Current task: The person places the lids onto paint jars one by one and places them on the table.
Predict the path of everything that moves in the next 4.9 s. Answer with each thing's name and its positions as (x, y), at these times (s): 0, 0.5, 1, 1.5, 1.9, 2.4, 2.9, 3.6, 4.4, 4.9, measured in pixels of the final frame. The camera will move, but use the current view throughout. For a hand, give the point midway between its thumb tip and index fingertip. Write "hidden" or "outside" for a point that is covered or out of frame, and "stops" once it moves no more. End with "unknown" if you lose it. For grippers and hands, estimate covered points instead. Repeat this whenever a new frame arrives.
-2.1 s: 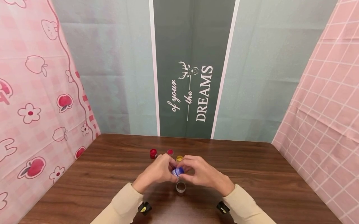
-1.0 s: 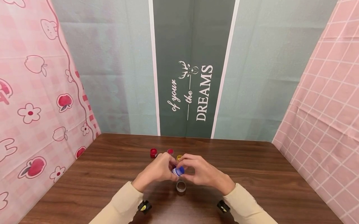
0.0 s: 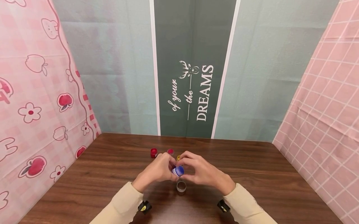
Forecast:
blue paint jar: (176, 171) (176, 172) (176, 172) (176, 172) (171, 168) (161, 168) (158, 169) stops
blue paint jar lid: (180, 170) (180, 171) (181, 171) (180, 170) (173, 166) (162, 165) (159, 166) stops
left hand: (181, 176) (181, 177) (182, 178) (182, 177) (174, 172) (164, 172) (161, 172) (177, 162) (183, 162) (182, 163)
right hand: (182, 175) (182, 177) (182, 176) (181, 176) (184, 169) (187, 168) (191, 167) (196, 164) stops

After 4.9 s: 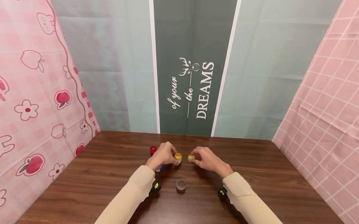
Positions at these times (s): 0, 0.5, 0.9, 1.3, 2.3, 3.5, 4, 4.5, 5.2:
yellow paint jar: (178, 158) (177, 159) (177, 161) (177, 163) (178, 165) (178, 167) stops
yellow paint jar lid: (191, 158) (192, 159) (193, 160) (194, 161) (183, 163) (182, 165) stops
left hand: (181, 162) (181, 163) (181, 165) (181, 166) (184, 169) (184, 172) stops
right hand: (196, 161) (194, 162) (195, 164) (194, 164) (184, 167) (184, 168) stops

